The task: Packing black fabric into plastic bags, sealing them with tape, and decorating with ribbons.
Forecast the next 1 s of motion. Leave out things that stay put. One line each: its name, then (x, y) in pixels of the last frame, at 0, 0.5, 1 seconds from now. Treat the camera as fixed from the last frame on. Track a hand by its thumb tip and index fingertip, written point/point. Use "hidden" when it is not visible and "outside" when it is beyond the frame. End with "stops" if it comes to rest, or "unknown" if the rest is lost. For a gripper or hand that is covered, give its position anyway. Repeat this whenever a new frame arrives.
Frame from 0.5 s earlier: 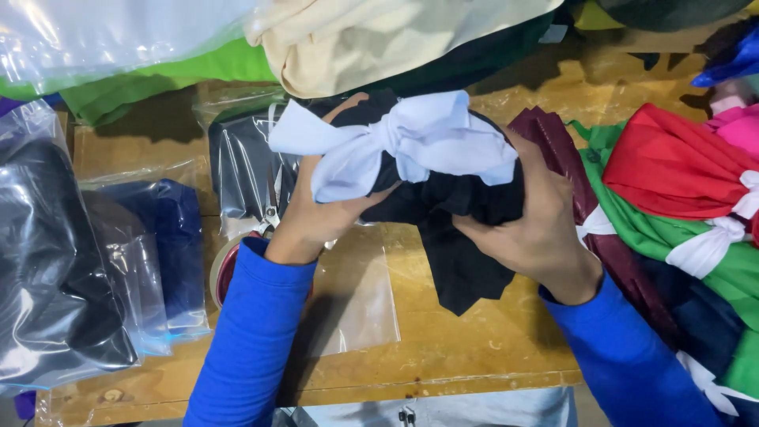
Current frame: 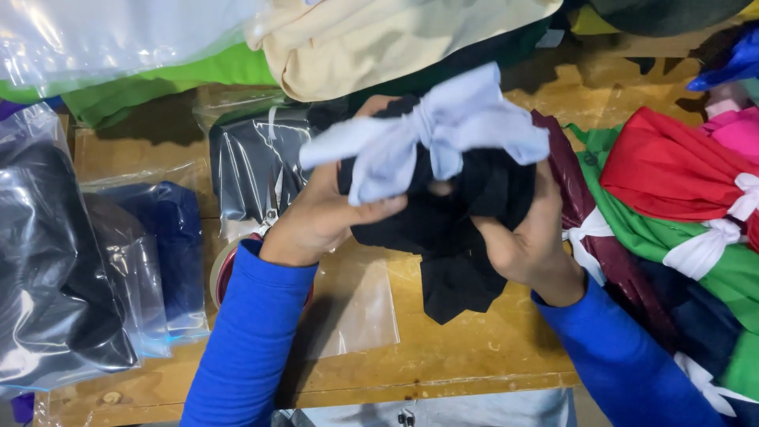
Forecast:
black fabric bundle with white ribbon bow: (436, 184) (439, 171) (413, 174)
left hand: (403, 206)/(393, 103) (405, 210)/(439, 111) (403, 162)/(391, 81)
right hand: (475, 197)/(497, 135) (477, 190)/(510, 112) (390, 259)/(438, 161)

